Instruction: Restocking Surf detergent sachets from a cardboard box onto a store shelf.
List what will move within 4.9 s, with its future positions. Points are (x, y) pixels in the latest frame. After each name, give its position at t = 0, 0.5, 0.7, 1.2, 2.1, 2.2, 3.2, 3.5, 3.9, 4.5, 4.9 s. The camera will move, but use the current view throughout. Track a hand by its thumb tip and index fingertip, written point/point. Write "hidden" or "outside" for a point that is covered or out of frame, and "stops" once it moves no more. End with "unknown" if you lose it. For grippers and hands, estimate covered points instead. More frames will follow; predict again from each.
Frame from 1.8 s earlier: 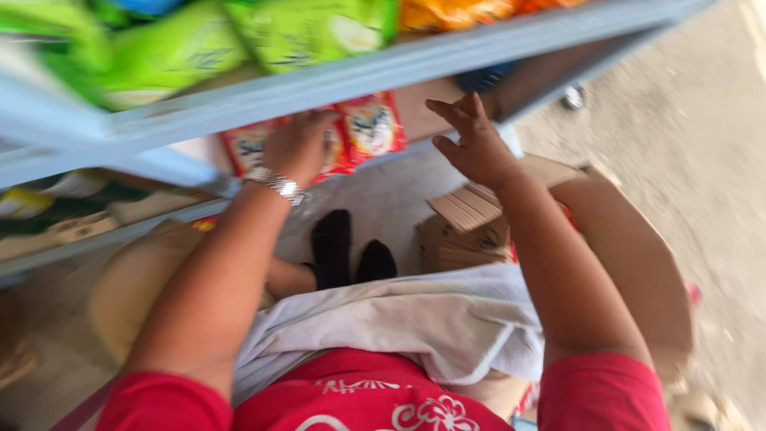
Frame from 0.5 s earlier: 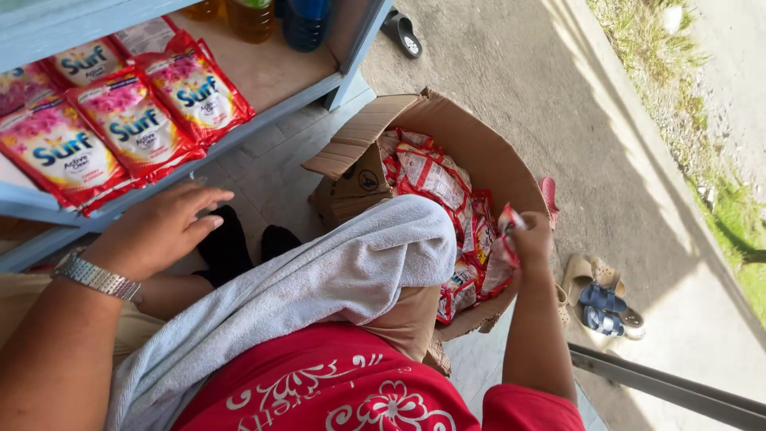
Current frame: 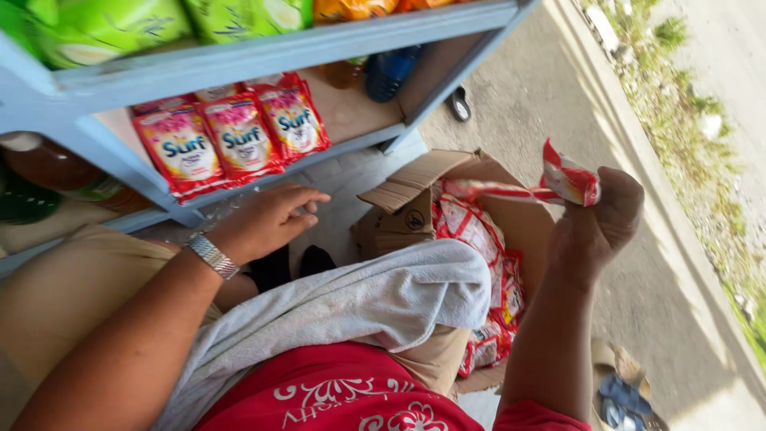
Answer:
red Surf detergent sachet strip: (539, 188) (354, 203) (338, 210) (354, 205) (304, 238) (306, 237) (330, 218) (329, 217) (323, 227) (318, 223) (316, 224)
left hand: (313, 222)/(323, 200) (318, 224)/(325, 191) (316, 219)/(313, 198) (316, 222)/(314, 213) (305, 212)/(298, 211) (305, 213)/(297, 211) (309, 211)/(302, 211) (307, 208)/(301, 207) (309, 210)/(298, 208) (299, 201)/(285, 186) (298, 211)/(292, 200)
right hand: (573, 192)/(606, 177) (415, 172)/(411, 131) (381, 198)/(371, 160) (395, 178)/(378, 157) (339, 232)/(326, 230) (331, 243)/(322, 235) (369, 217)/(366, 216) (367, 215)/(366, 217) (368, 213)/(372, 214) (360, 201)/(368, 205) (365, 207)/(373, 211)

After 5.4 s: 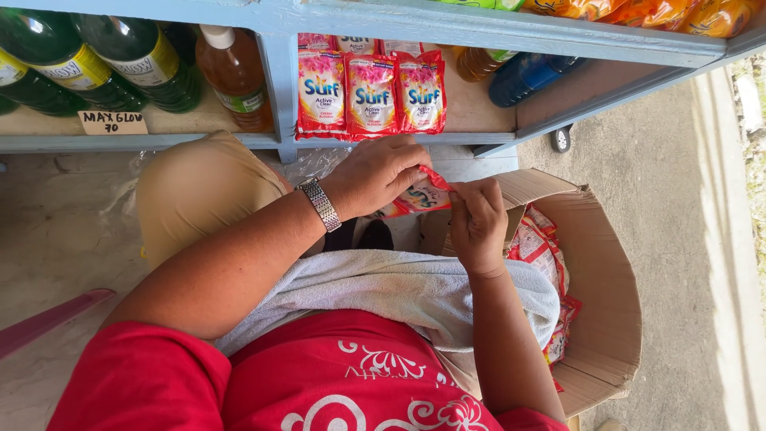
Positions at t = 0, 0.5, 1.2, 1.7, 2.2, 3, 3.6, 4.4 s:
red Surf detergent sachet strip: (421, 194) (429, 201) (439, 195) (443, 189) (412, 215) (453, 194) (432, 196) (423, 222)
left hand: (426, 175)/(420, 169) (427, 191)/(431, 186) (427, 189)/(439, 176) (427, 175)/(432, 163) (418, 186)/(436, 179) (416, 194)/(430, 147) (418, 199)/(423, 138) (421, 228)/(433, 185)
right hand: (453, 193)/(451, 186) (451, 193)/(448, 193) (461, 174)/(464, 172) (394, 207)/(401, 181) (420, 194)/(393, 187) (455, 213)/(481, 168) (434, 208)/(440, 170) (432, 213)/(441, 188)

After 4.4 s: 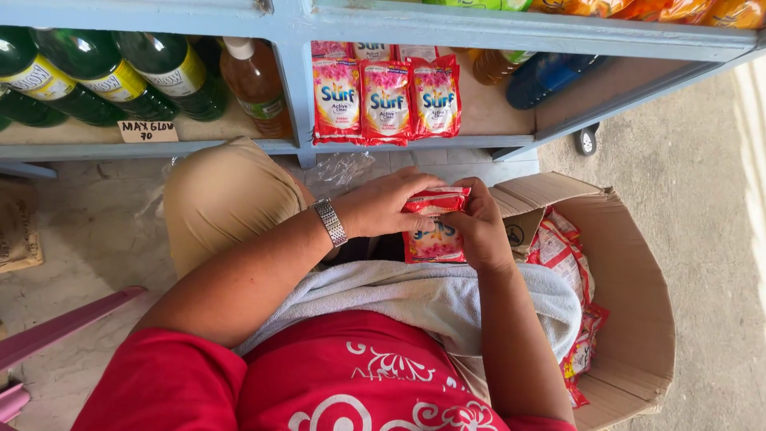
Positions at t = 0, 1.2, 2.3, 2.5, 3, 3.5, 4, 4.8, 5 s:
red Surf detergent sachet strip: (434, 225) (406, 165) (425, 178) (408, 167) (350, 89) (349, 95) (347, 98) (336, 93) (336, 93)
left hand: (432, 231)/(443, 188) (396, 151)/(393, 144) (399, 188)/(402, 170) (389, 176)/(387, 155) (342, 128)/(331, 98) (349, 143)/(328, 104) (351, 146)/(327, 110) (371, 171)/(375, 160) (374, 188)/(383, 174)
right hand: (444, 217)/(452, 191) (448, 196)/(435, 200) (435, 178)/(437, 153) (418, 171)/(422, 144) (365, 97)/(361, 46) (361, 98)/(369, 62) (361, 112)/(366, 74) (389, 152)/(394, 115) (551, 235)/(563, 199)

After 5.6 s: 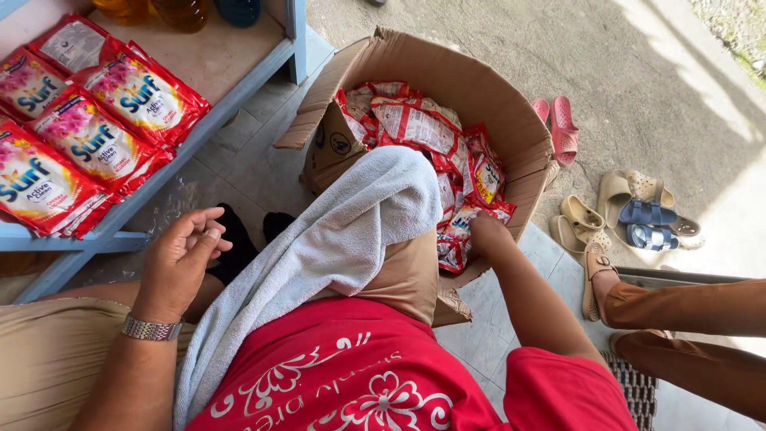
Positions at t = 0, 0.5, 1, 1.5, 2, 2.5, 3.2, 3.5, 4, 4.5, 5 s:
red Surf detergent sachet strip: (458, 239) (515, 170) (474, 24) (297, 209) (372, 217) (345, 239) (346, 238) (371, 230) (366, 232) (315, 267) (196, 256)
left hand: (216, 231)/(220, 214) (209, 230)/(214, 211) (207, 229)/(210, 210) (187, 262)/(204, 234) (237, 244)/(238, 237) (252, 237)/(253, 226) (321, 223)/(318, 208) (400, 218)/(409, 189) (337, 225)/(347, 202) (314, 249)/(310, 215) (235, 237)/(236, 221)
right hand: (474, 245)/(474, 232) (569, 146)/(579, 136) outside outside (545, 139)/(544, 132) (446, 198)/(446, 163) (402, 198)/(394, 182) (406, 233)/(399, 191) (407, 213)/(427, 176) (357, 231)/(351, 214) (264, 138)/(244, 156)

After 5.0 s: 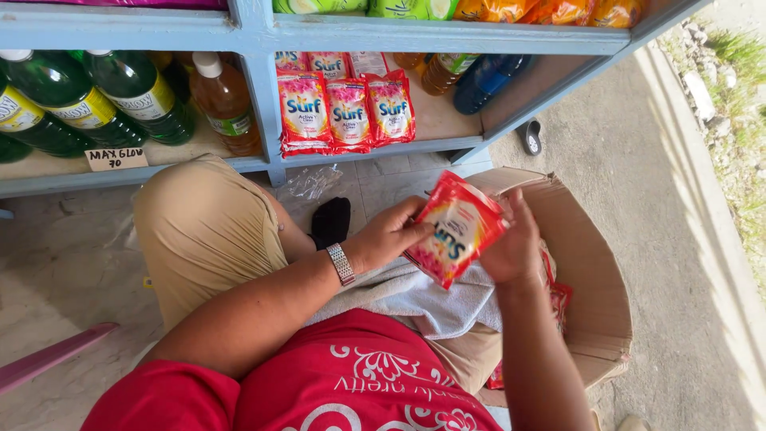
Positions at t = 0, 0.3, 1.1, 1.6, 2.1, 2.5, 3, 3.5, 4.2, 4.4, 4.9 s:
red Surf detergent sachet strip: (455, 230) (419, 214) (403, 233) (402, 206) (383, 137) (375, 84) (369, 87) (367, 93) (367, 96) (376, 95) (376, 95)
left hand: (433, 234)/(435, 225) (407, 208)/(405, 204) (395, 223)/(400, 214) (388, 227)/(398, 204) (362, 165)/(377, 138) (352, 114)/(371, 88) (348, 109)/(364, 85) (356, 114)/(367, 86) (349, 120)/(358, 95) (351, 124)/(361, 104) (381, 142)/(391, 137)
right hand: (514, 192)/(484, 192) (428, 226)/(426, 203) (417, 218)/(412, 215) (415, 221)/(408, 199) (404, 162)/(390, 137) (394, 113)/(385, 86) (386, 115)/(378, 87) (381, 105)/(377, 70) (370, 115)/(377, 75) (393, 129)/(407, 94) (574, 297)/(579, 296)

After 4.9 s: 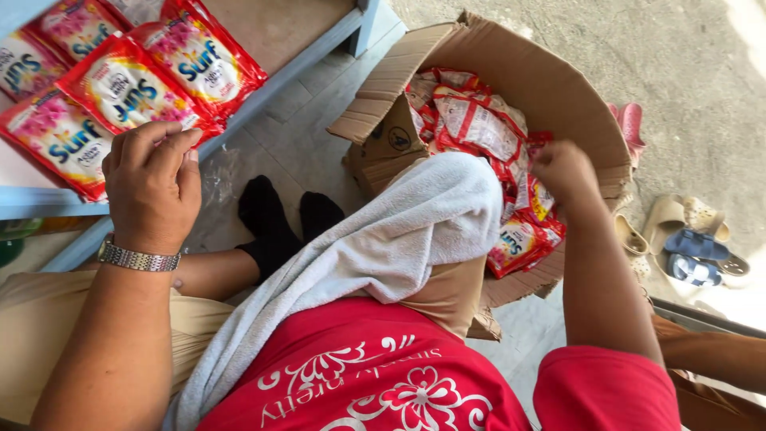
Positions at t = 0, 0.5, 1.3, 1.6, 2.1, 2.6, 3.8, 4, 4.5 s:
red Surf detergent sachet strip: (517, 243) (535, 235) (567, 166) (328, 208) (154, 152) (252, 90) (230, 175) (229, 182) (239, 196)
left hand: (188, 155)/(192, 143) (218, 167)/(227, 158) (233, 177)/(245, 165) (254, 186)/(253, 154) (205, 160)/(207, 150) (236, 187)/(246, 169) (230, 180)/(225, 160) (222, 174)/(214, 155) (234, 187)/(215, 149)
right hand: (531, 168)/(536, 161) (477, 248)/(494, 222) (603, 148)/(604, 118) (449, 120)/(435, 89) (272, 107)/(228, 100) (317, 87)/(295, 64) (257, 136)/(233, 151) (255, 137)/(229, 156) (247, 190)/(227, 181)

